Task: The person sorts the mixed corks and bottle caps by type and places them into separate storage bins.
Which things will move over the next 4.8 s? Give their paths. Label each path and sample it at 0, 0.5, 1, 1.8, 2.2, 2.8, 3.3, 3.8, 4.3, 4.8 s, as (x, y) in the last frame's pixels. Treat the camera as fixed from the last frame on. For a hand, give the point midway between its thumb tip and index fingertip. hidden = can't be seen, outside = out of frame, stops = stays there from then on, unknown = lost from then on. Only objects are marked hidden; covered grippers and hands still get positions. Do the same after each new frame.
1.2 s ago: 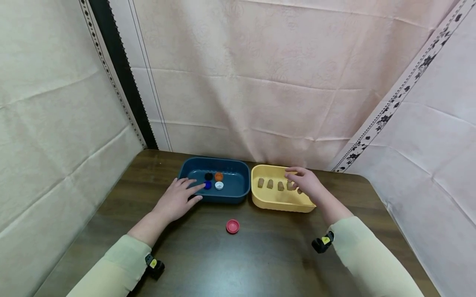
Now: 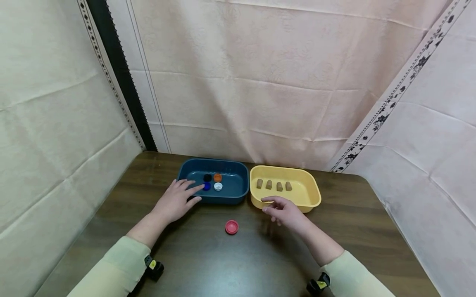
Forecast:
red bottle cap: (232, 227) (232, 227) (232, 227) (231, 227) (229, 225) (230, 198) (230, 174) (226, 168) (227, 173) (226, 175)
right hand: (260, 206) (238, 212) (228, 221) (226, 230) (224, 227) (227, 201) (227, 176) (224, 170) (224, 176) (223, 179)

